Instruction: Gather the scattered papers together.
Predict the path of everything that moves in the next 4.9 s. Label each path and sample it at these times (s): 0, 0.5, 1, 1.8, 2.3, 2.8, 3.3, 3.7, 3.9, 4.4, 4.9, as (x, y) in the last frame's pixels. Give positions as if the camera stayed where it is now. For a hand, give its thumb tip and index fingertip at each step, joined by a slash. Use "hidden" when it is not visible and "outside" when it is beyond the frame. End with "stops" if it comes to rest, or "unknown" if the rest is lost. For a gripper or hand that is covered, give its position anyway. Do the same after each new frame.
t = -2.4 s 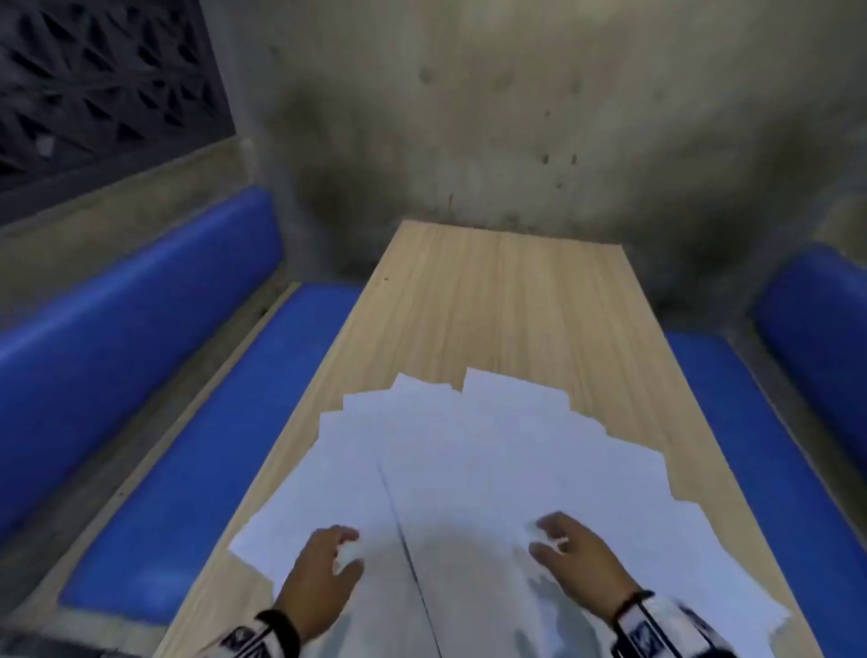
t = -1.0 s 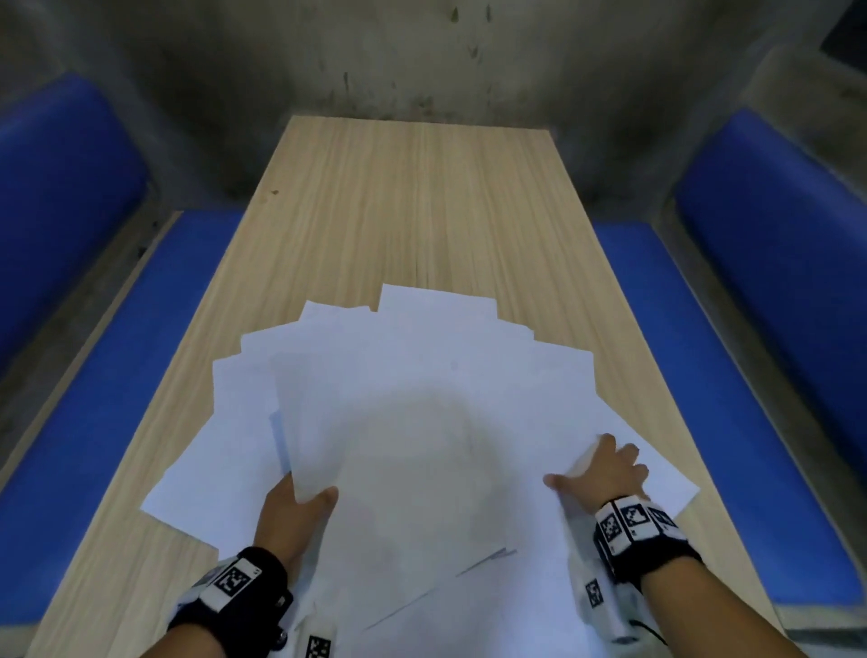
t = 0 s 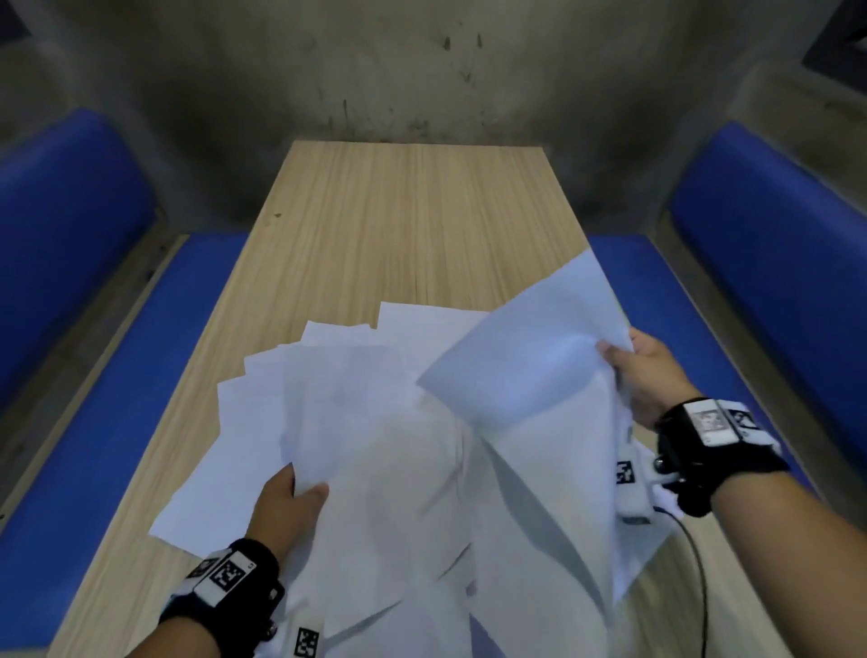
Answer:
white paper sheets: (427, 468) (421, 449) (407, 469) (414, 478) (409, 477) (423, 474) (421, 472) (417, 469) stops
left hand: (325, 484)/(330, 468) (292, 429)/(295, 414) (355, 419)/(369, 414) (387, 467)/(394, 439) (295, 518)/(208, 506) (280, 533)/(215, 482) (311, 427)/(283, 377) (338, 494)/(279, 450) (343, 495)/(332, 485) (276, 487)/(259, 494) (255, 474)/(265, 477)
right hand: (598, 342)/(585, 331) (557, 330)/(542, 321) (496, 350)/(479, 350) (466, 457)/(468, 432) (492, 473)/(496, 470) (499, 467)/(504, 457) (487, 475)/(487, 461) (485, 488)/(489, 476) (485, 488)/(487, 475) (488, 481)/(489, 471) (487, 475)/(487, 465)

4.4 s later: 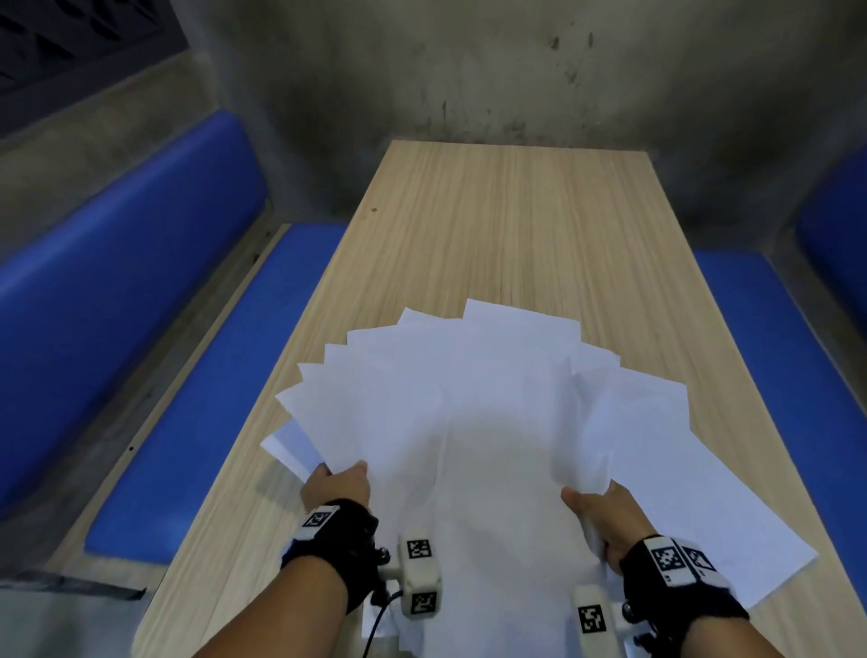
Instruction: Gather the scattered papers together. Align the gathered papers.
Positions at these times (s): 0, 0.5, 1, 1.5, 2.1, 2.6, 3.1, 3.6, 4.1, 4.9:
white paper sheets: (490, 468) (491, 471) (456, 439) (423, 392) (504, 477) (523, 471) (576, 492) (571, 488) (563, 479) (541, 469)
left hand: (360, 461)/(342, 465) (346, 446)/(355, 450) (268, 346)/(271, 357) (231, 302)/(217, 323) (432, 457)/(420, 415) (473, 459)/(442, 440) (458, 427)/(404, 396) (441, 463)/(389, 414) (427, 416)/(390, 383) (468, 425)/(461, 432)
right hand: (563, 493)/(565, 483) (564, 487)/(565, 476) (564, 488)/(584, 468) (573, 471)/(574, 475) (557, 502)/(547, 466) (574, 504)/(577, 465) (701, 560)/(705, 543) (678, 541)/(679, 524) (671, 534)/(664, 520) (610, 516)/(608, 500)

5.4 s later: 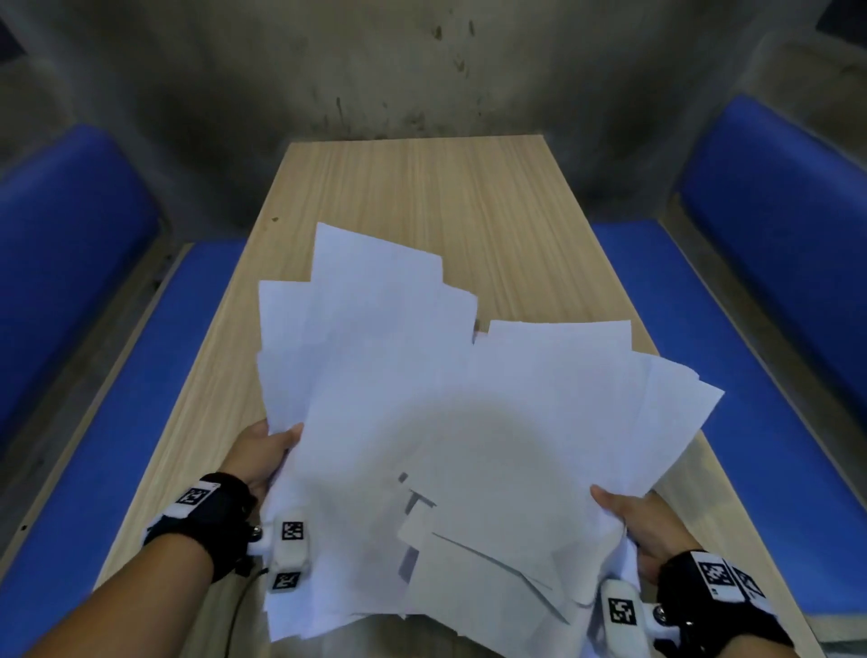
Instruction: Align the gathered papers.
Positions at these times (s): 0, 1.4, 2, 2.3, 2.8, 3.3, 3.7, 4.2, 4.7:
white paper sheets: (454, 441) (430, 421) (427, 402) (437, 439) (562, 436) (481, 442) (468, 436) (425, 397) (406, 195)
left hand: (308, 430)/(312, 420) (356, 422)/(352, 397) (362, 455)/(365, 414) (394, 448)/(395, 424) (345, 439)/(282, 401) (374, 419)/(367, 427) (390, 438)/(391, 455) (342, 400)/(368, 401) (318, 318)/(313, 326)
right hand: (587, 494)/(582, 494) (497, 439)/(503, 401) (499, 432)/(499, 404) (471, 458)/(487, 441) (605, 476)/(585, 483) (533, 469)/(530, 461) (526, 452)/(533, 445) (488, 400)/(498, 367) (497, 305)/(502, 308)

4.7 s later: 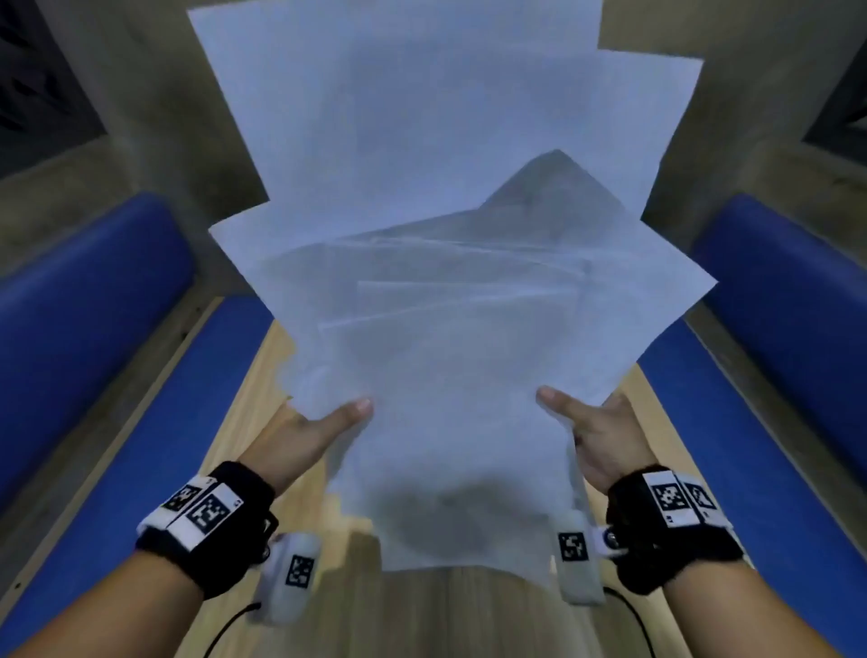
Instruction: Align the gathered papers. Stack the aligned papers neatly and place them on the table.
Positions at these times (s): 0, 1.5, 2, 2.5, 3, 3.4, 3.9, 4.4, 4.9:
white paper sheets: (454, 292) (460, 417) (483, 430) (450, 467) (469, 493) (461, 479) (462, 500) (467, 477) (470, 383)
left hand: (369, 399)/(363, 407) (422, 486)/(400, 443) (376, 433)/(371, 373) (339, 472)/(331, 445) (360, 511)/(352, 474) (359, 491)/(346, 459) (343, 482)/(355, 419) (415, 431)/(431, 428) (384, 410)/(396, 384)
right hand: (532, 393)/(535, 395) (515, 457)/(527, 426) (545, 408)/(512, 410) (584, 442)/(669, 373) (577, 503)/(601, 457) (574, 491)/(595, 451) (585, 496)/(567, 426) (508, 397)/(499, 332) (556, 381)/(582, 337)

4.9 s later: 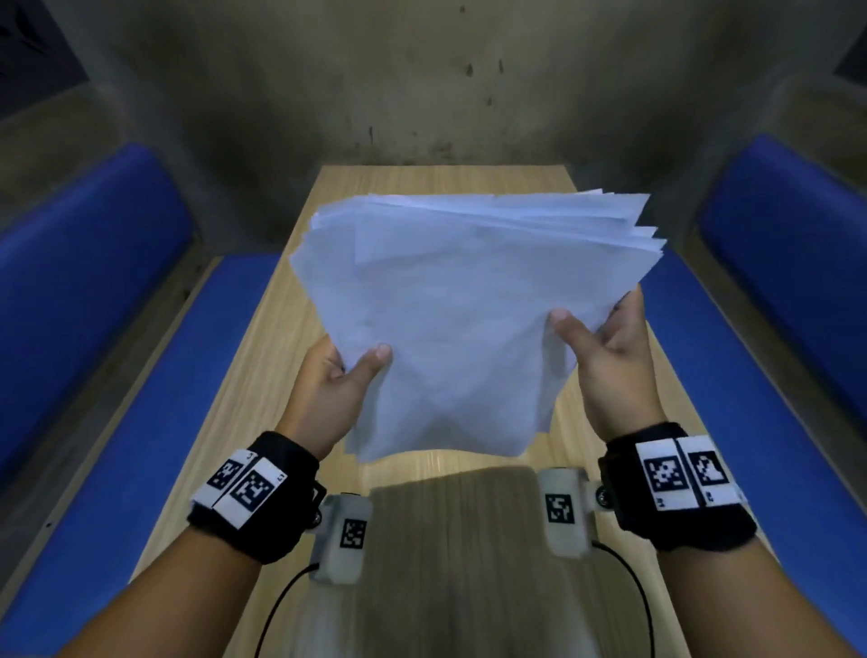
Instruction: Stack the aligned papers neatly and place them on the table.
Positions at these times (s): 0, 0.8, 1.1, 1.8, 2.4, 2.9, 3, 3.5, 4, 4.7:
white paper sheets: (467, 319) (454, 380) (457, 377) (448, 378) (448, 377) (448, 377) (448, 376) (454, 346) (454, 377) (399, 375)
left hand: (381, 346)/(393, 322) (369, 329)/(374, 285) (385, 361)/(377, 325) (369, 386)/(359, 344) (367, 368)/(343, 327) (360, 333)/(369, 278) (361, 334)/(374, 285) (365, 357)/(368, 331) (373, 400)/(370, 355) (333, 400)/(330, 386)
right hand: (556, 315)/(584, 270) (550, 334)/(554, 278) (537, 345)/(532, 327) (514, 390)/(534, 329) (531, 357)/(579, 289) (540, 335)/(526, 278) (538, 335)/(527, 276) (531, 362)/(532, 323) (526, 402)/(530, 352) (475, 413)/(466, 396)

